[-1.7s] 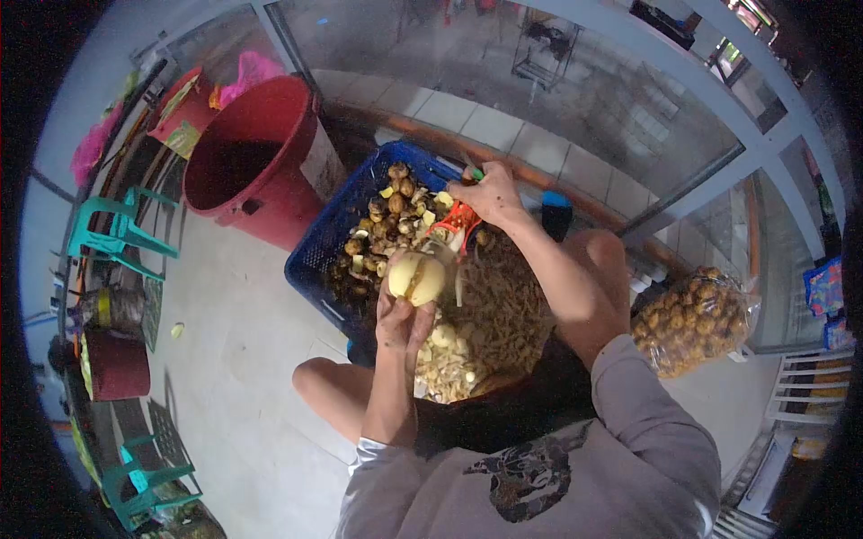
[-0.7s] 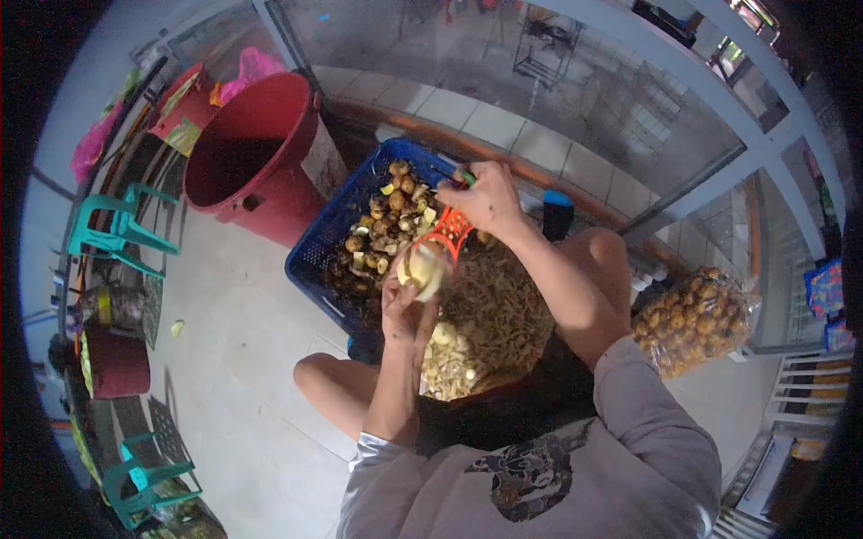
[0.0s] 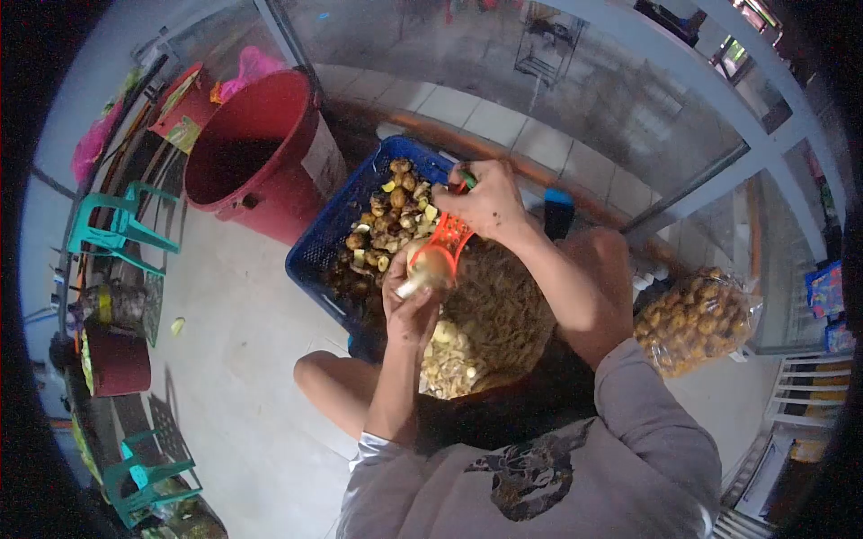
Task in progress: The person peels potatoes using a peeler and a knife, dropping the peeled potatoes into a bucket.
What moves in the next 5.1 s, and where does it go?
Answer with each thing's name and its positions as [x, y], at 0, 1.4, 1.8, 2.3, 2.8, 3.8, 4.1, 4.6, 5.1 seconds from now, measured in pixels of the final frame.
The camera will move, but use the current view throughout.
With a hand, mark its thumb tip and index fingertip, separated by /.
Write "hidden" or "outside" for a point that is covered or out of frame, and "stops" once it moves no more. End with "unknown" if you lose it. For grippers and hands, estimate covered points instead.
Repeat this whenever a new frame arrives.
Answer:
partly peeled potato: [427, 268] [543, 261] [535, 267] [528, 272] [523, 275] [432, 281] [424, 275] [437, 277] [429, 274]
orange peeler: [446, 239] [515, 192] [600, 196] [624, 215] [601, 206] [456, 256] [452, 251] [460, 234] [462, 226]
green-handled knife: [465, 177] [545, 134] [624, 143] [658, 170] [620, 165] [442, 200] [445, 196] [461, 181] [471, 179]
left hand: [427, 288]/[415, 243] [478, 276]/[476, 249] [513, 289]/[510, 275] [551, 286]/[548, 274] [525, 265]/[523, 262] [445, 303]/[421, 261] [433, 297]/[417, 259] [431, 296]/[425, 262] [414, 294]/[426, 253]
right hand: [440, 191]/[471, 194] [513, 148]/[532, 152] [593, 153]/[608, 157] [624, 185]/[635, 172] [597, 170]/[607, 164] [440, 203]/[458, 201] [443, 192]/[454, 193] [447, 182]/[472, 195] [449, 183]/[468, 195]

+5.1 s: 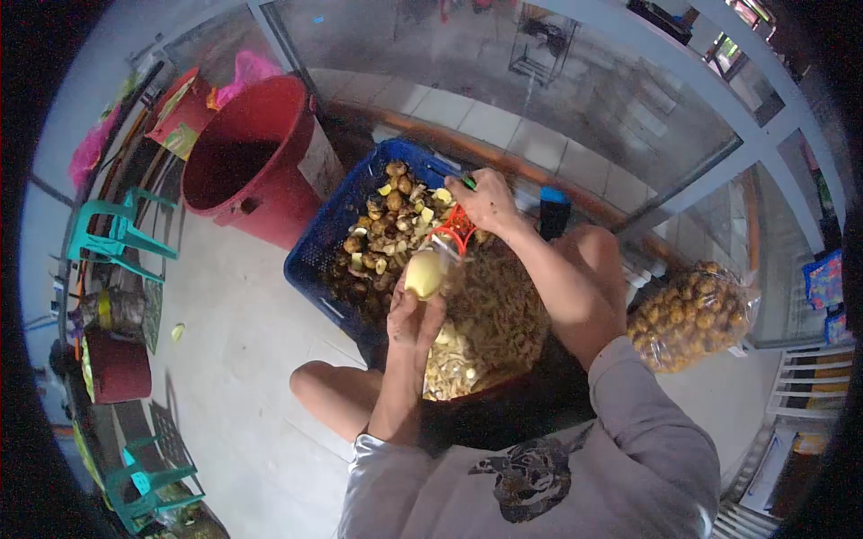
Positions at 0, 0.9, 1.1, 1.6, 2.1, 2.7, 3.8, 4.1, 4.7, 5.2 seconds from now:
orange peeler: [457, 226] [450, 245] [453, 231] [444, 245] [459, 228] [447, 252] [454, 249] [459, 236] [461, 224] [460, 236]
green-handled knife: [465, 179] [452, 191] [459, 184] [453, 189] [467, 177] [454, 195] [462, 190] [471, 179] [481, 169] [477, 178]
left hand: [411, 293]/[422, 254] [421, 292]/[413, 249] [417, 291]/[413, 251] [423, 291]/[418, 248] [422, 297]/[425, 253] [427, 299]/[421, 254] [427, 300]/[412, 251] [426, 298]/[411, 254] [406, 298]/[418, 259] [424, 289]/[404, 249]

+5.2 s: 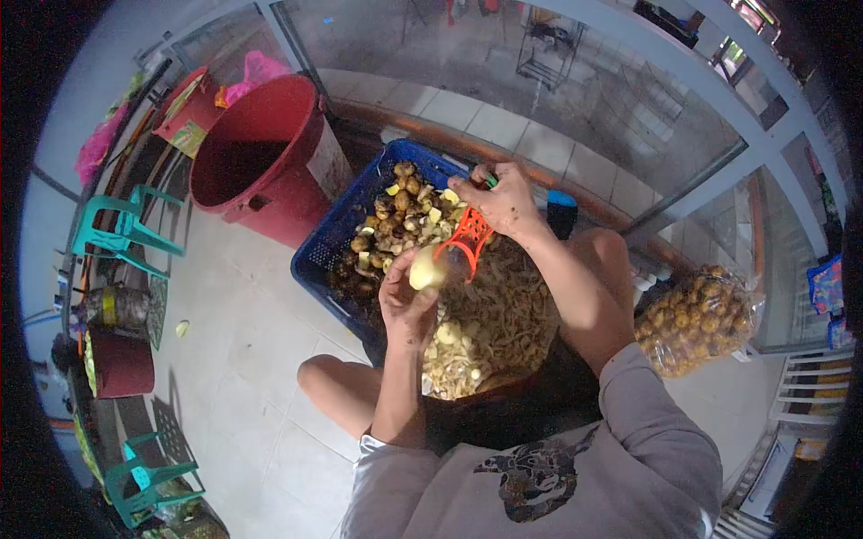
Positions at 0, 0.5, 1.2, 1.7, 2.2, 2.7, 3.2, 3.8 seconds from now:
partly peeled potato: [427, 268] [441, 281] [425, 272] [379, 261] [367, 269] [387, 285] [386, 287] [379, 299]
orange peeler: [469, 236] [478, 227] [478, 228] [458, 263] [411, 231] stops
green-handled knife: [487, 179] [495, 170] [495, 174] [458, 205] [406, 252] [400, 262] [401, 272] [396, 285]
left hand: [433, 288]/[414, 248] [448, 307]/[436, 260] [411, 295]/[419, 254] [364, 283]/[370, 240] [363, 291]/[352, 244] [407, 304]/[382, 263] [405, 300]/[372, 259] [401, 313]/[380, 267]
right hand: [453, 183]/[484, 191] [454, 184]/[488, 192] [464, 180]/[487, 187] [441, 211]/[465, 209] [404, 277]/[422, 242] [402, 313]/[428, 261] [401, 310]/[435, 267] [407, 321]/[416, 281]

